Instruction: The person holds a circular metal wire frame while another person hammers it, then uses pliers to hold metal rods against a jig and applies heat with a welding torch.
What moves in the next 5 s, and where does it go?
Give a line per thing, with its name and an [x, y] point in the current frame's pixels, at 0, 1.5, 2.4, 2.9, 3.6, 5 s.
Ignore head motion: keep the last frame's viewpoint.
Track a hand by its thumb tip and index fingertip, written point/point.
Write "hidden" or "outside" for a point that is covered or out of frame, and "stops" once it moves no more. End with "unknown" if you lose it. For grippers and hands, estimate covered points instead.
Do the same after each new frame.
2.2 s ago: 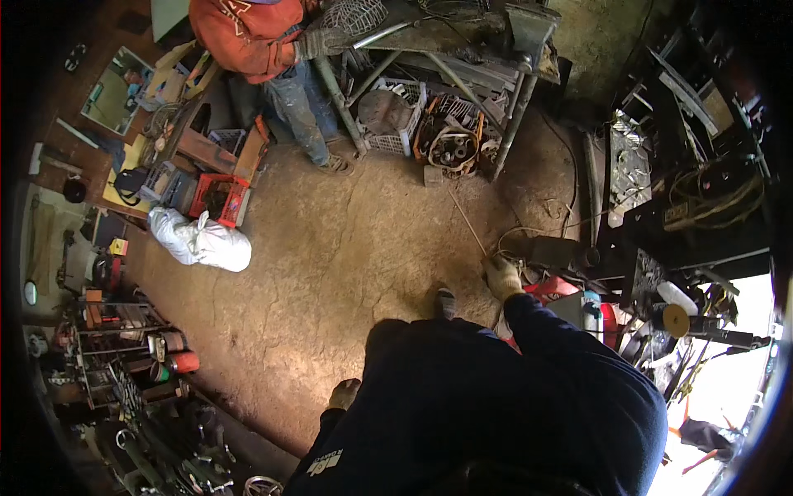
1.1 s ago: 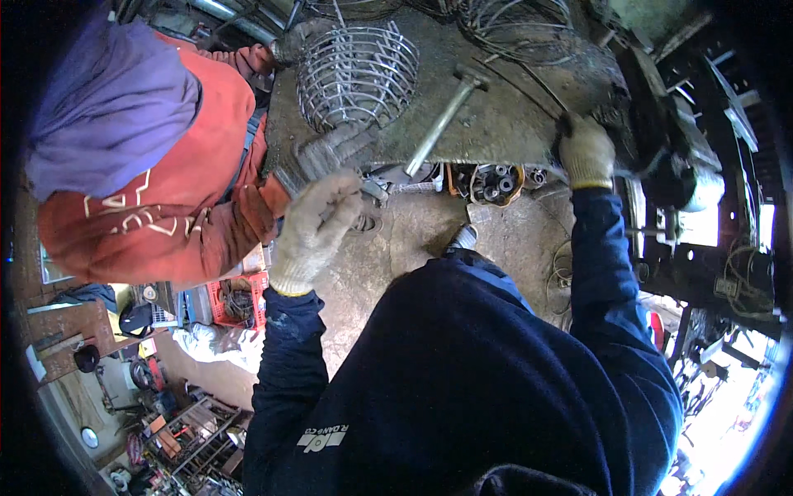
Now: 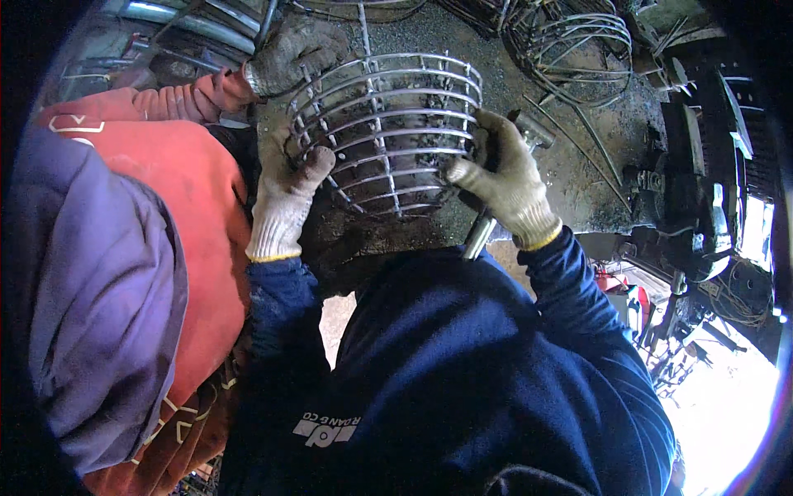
domed metal wire frame: [385, 133] [379, 112] stops
left hand: [329, 150]/[298, 117] [373, 171]/[314, 114] [369, 149]/[303, 84] [374, 164]/[295, 84] [412, 202]/[310, 124] [356, 189]/[287, 140]
right hand: [443, 169]/[472, 117] [417, 173]/[471, 92] [426, 169]/[492, 66] [436, 164]/[470, 57] [465, 176]/[502, 97] [471, 133]/[500, 47]

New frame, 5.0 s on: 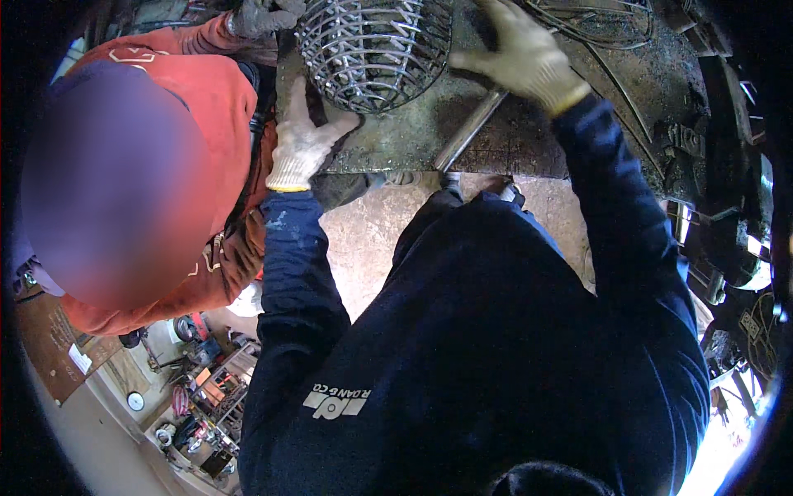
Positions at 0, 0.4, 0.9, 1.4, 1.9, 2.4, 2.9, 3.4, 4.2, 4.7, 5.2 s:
left hand: [355, 118]/[300, 77] [371, 110]/[311, 64] [371, 118]/[313, 73] [366, 105]/[309, 53] [365, 132]/[305, 90] [389, 110]/[361, 28] [395, 102]/[362, 32] [328, 113]/[310, 101] [345, 116]/[321, 98] [347, 117]/[322, 100] [299, 74]/[287, 68]
right hand: [455, 62]/outside [426, 45]/outside [434, 51]/outside [432, 67]/outside [483, 111]/[496, 57] [501, 144]/[512, 95] [498, 143]/[508, 98] [503, 143]/[512, 101] [501, 135]/[514, 98] [500, 133]/[517, 101] [489, 87]/[515, 47]

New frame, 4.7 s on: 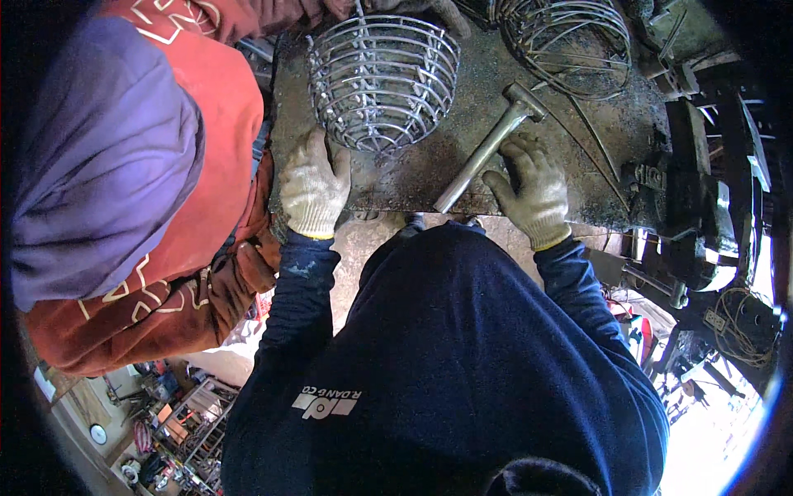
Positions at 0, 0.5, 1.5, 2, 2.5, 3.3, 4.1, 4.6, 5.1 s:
domed metal wire frame: [382, 82] [382, 82] [382, 82] [388, 82] [386, 84] [382, 84] [380, 83] [382, 85] [412, 86]
left hand: [342, 151]/[320, 132] [304, 101]/[287, 93] [311, 86]/[314, 81] [315, 85]/[317, 82] [312, 87]/[311, 81] [309, 88]/[304, 84] [369, 144]/[322, 79] [364, 148]/[319, 76] [399, 124]/[427, 92]
right hand: [489, 176]/[506, 146] [489, 135]/[513, 99] [432, 119]/[457, 77] [437, 119]/[463, 80] [434, 120]/[461, 78] [431, 116]/[455, 78] [434, 121]/[454, 79] [433, 118]/[455, 77] [462, 69]/[482, 26]

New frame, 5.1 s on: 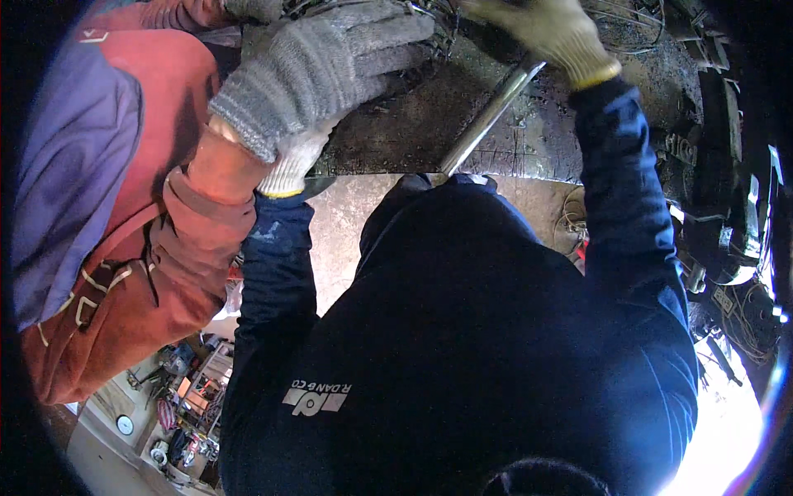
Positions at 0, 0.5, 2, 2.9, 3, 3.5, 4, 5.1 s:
domed metal wire frame: [403, 22] [362, 29] [383, 37] stops
left hand: [388, 69]/[421, 30] [486, 155]/[496, 143] [310, 141]/[299, 123] [342, 173]/[333, 157] [343, 172]/[334, 158] [389, 146]/[383, 129] [390, 119]/[376, 96] [427, 158]/[417, 134]
right hand: [467, 2]/outside [418, 12]/outside [540, 90]/[559, 56] [538, 91]/[552, 59] stops

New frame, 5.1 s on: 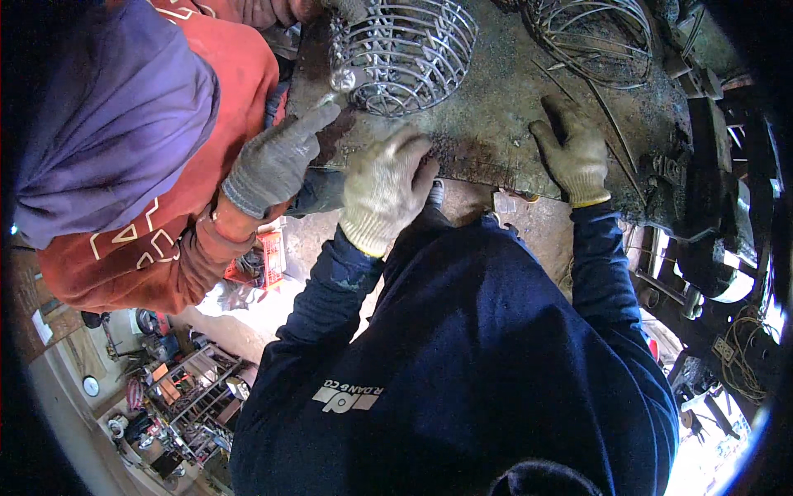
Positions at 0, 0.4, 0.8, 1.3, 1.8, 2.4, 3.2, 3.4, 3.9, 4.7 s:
domed metal wire frame: [404, 53] [404, 53] [404, 53] [401, 49] [393, 51] [382, 16] [566, 121] [572, 125] [565, 114] [560, 115]
left hand: [430, 163]/[424, 141] [419, 179]/[412, 156] [395, 163]/[387, 138] [390, 125]/[342, 94] [401, 112]/[352, 94] [380, 84]/[333, 63] [434, 150]/[416, 109] [419, 124]/[384, 79] [447, 201]/[436, 171] [453, 192]/[459, 164]
right hand: [536, 123]/[550, 98] [536, 124]/[550, 98] [533, 95]/[546, 79] outside outside outside [650, 92]/[628, 90] [645, 100]/[626, 105] [625, 71]/[623, 84] [621, 68]/[627, 83]

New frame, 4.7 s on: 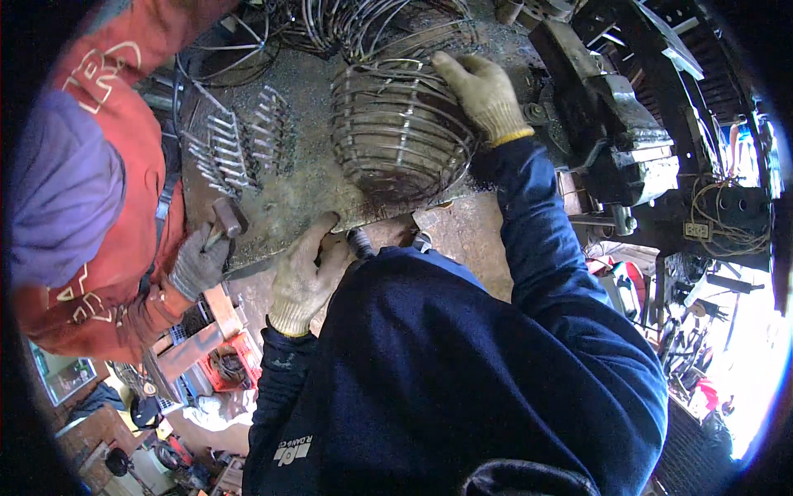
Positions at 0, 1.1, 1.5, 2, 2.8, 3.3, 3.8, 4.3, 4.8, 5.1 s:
domed metal wire frame: [401, 130] [272, 146] [240, 143] [252, 144] [252, 144] [252, 144] [252, 144] [252, 144] [252, 144] hidden
left hand: [335, 248]/[331, 222] [297, 220]/[234, 198] [256, 201]/[215, 189] [267, 240]/[241, 216] [468, 284]/[481, 269] [487, 286]/[486, 274] [529, 271]/[520, 259] [518, 293]/[506, 284] [564, 333]/[561, 321] [565, 336]/[558, 323]
right hand: [430, 55]/[457, 60] [247, 69]/[282, 50] [208, 76]/[220, 68] [370, 127]/[377, 111] [501, 338]/[500, 337] [608, 336]/[601, 332] [661, 333]/[669, 335] [659, 329]/[659, 326] [667, 332]/[670, 326] [652, 371]/[661, 367]

